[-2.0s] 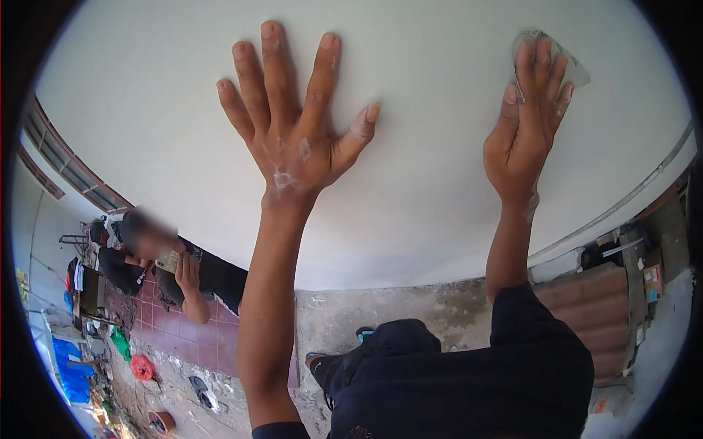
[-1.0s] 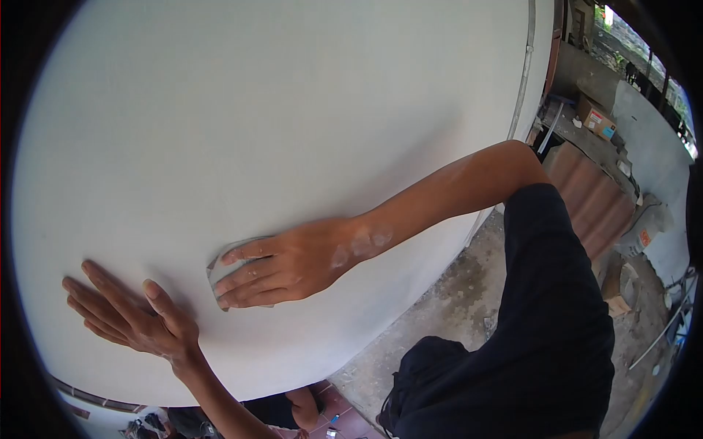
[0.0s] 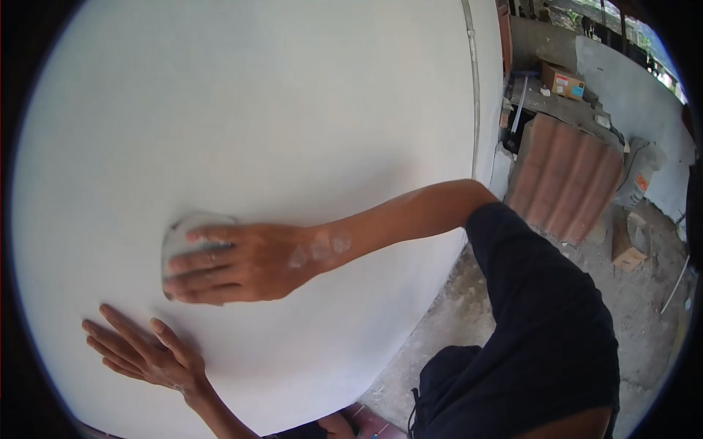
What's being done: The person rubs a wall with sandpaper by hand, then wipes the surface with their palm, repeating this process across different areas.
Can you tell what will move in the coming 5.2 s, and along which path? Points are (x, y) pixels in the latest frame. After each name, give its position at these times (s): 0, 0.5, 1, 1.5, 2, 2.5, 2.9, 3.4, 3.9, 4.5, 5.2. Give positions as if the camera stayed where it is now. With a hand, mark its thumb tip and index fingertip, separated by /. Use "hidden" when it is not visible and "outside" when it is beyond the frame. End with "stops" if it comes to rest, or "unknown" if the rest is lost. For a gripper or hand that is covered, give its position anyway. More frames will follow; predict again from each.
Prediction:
gray sandpaper sheet: (200, 255) (287, 314) (223, 41) hidden hidden (84, 393) (109, 262) (205, 109) (203, 111) (213, 110) (250, 124)
left hand: (155, 323)/(103, 305) (145, 321)/(100, 304) (143, 341)/(102, 319) (139, 432)/(109, 414) outside outside (231, 420)/(199, 410) unknown
right hand: (222, 291)/(185, 294) (311, 326)/(291, 334) (194, 86)/(195, 36) unknown

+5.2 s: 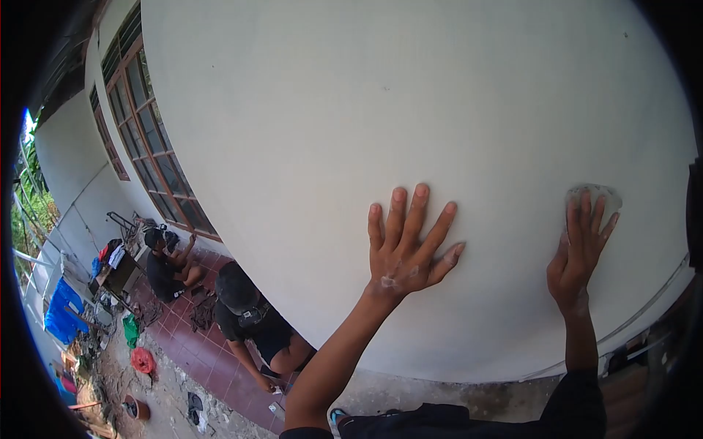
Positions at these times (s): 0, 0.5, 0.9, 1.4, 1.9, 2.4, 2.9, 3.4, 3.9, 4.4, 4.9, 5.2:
gray sandpaper sheet: (593, 202) (526, 256) (529, 246) (424, 231) (594, 56) (511, 309) (589, 173) (628, 207) (411, 314) (419, 282) (569, 179) (460, 265)
left hand: (459, 244)/(446, 202) (458, 252)/(448, 210) (467, 255)/(460, 211) (374, 359)/(388, 322) (210, 151)/(202, 105) (426, 371)/(451, 364) (383, 245)/(402, 193) (279, 241)/(273, 201) (360, 306)/(363, 281) (350, 366)/(381, 366) (366, 234)/(352, 172) (374, 287)/(363, 244)
right hand: (564, 235)/(565, 203) (509, 271)/(499, 248) (512, 260)/(506, 236) (394, 257)/(382, 233) (600, 112)/(578, 55) (506, 331)/(495, 319) (582, 207)/(574, 186) (602, 215)/(624, 190) (419, 324)/(403, 313) (427, 305)/(410, 290) (541, 215)/(559, 176) (462, 288)/(450, 269)

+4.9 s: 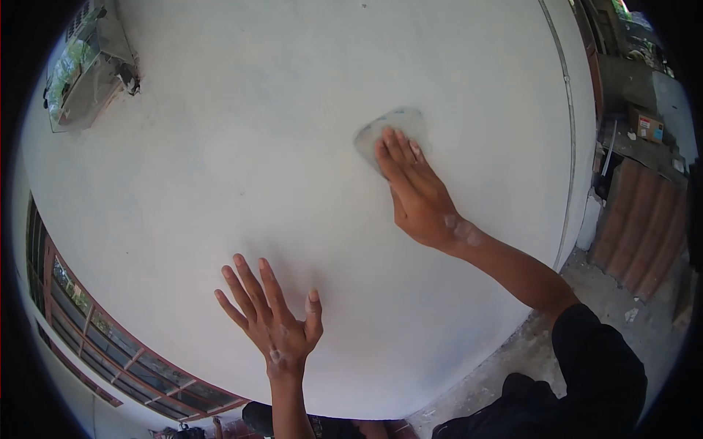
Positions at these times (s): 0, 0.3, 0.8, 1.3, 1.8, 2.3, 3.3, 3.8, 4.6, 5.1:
gray sandpaper sheet: (391, 138) (389, 257) (409, 149) (425, 123) (378, 263) (496, 104) (443, 204) (383, 94) (403, 142) (402, 164)
left hand: (304, 291)/(260, 257) (350, 325)/(312, 300) (324, 308)/(297, 276) (204, 306)/(159, 279) (394, 338)/(393, 307) (252, 318)/(203, 311) (253, 316)/(202, 307) (263, 318)/(207, 308) (268, 320)/(209, 308) (263, 332)/(205, 313)
right hand: (397, 176)/(382, 144) (407, 269)/(384, 266) (417, 184)/(395, 156) (436, 154)/(418, 122) (394, 281)/(369, 279) (484, 125)/(485, 100) (450, 228)/(437, 208) (395, 133)/(375, 96) (415, 184)/(397, 156) (411, 196)/(390, 163)

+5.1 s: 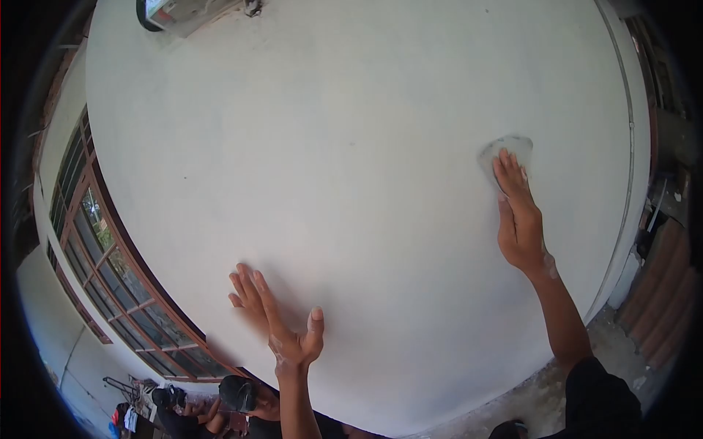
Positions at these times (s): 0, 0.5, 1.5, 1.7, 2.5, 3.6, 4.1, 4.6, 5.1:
gray sandpaper sheet: (506, 161) (501, 202) (592, 125) (555, 120) (516, 179) (509, 92) (520, 87) (512, 168) (499, 103)
right hand: (507, 195)/(497, 157) (511, 242)/(501, 214) (600, 154)/(592, 126) (560, 148)/(549, 120) (523, 198)/(506, 187) (521, 121)/(502, 100) (528, 111)/(514, 90) (523, 185)/(506, 182) (510, 120)/(490, 107)

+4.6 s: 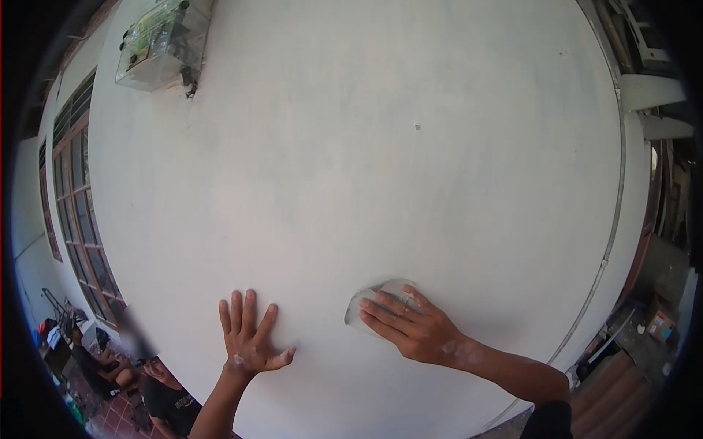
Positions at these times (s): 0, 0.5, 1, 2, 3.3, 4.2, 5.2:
gray sandpaper sheet: (383, 304) (384, 243) (456, 248) (486, 272) (199, 229) outside (255, 329)
right hand: (388, 323)/(365, 316) (390, 264)/(369, 245) (452, 275)/(440, 248) (479, 292)/(483, 262) (204, 258)/(191, 225) (322, 438)/(310, 428) outside

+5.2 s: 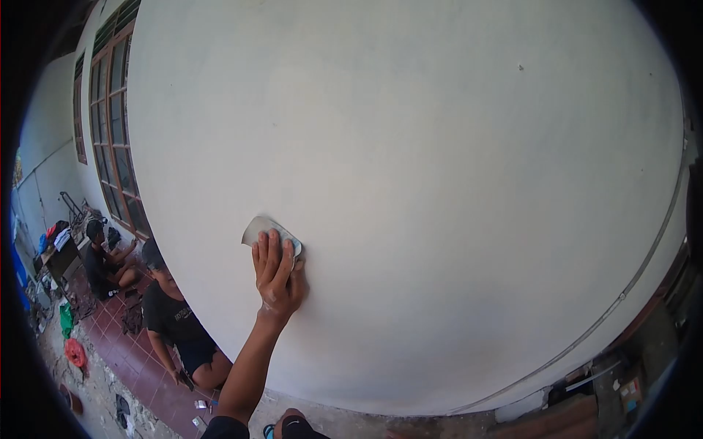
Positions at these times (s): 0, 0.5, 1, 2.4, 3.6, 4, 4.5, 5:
gray sandpaper sheet: (271, 238) (282, 248) (283, 246) (277, 238) (364, 375) (541, 283) (357, 197) (435, 200)
left hand: (291, 260)/(288, 239) (296, 264)/(297, 246) (300, 263)/(298, 242) (296, 254)/(291, 230) (335, 375)/(336, 357) (270, 373)/(268, 361) (232, 330)/(234, 322) (219, 286)/(219, 278)
right hand: (379, 430)/(379, 422) (149, 400)/(146, 401) (388, 334)/(379, 244) (604, 351)/(595, 293) (359, 382)/(360, 377) (543, 285)/(555, 278) (342, 226)/(349, 188) (408, 227)/(437, 199)

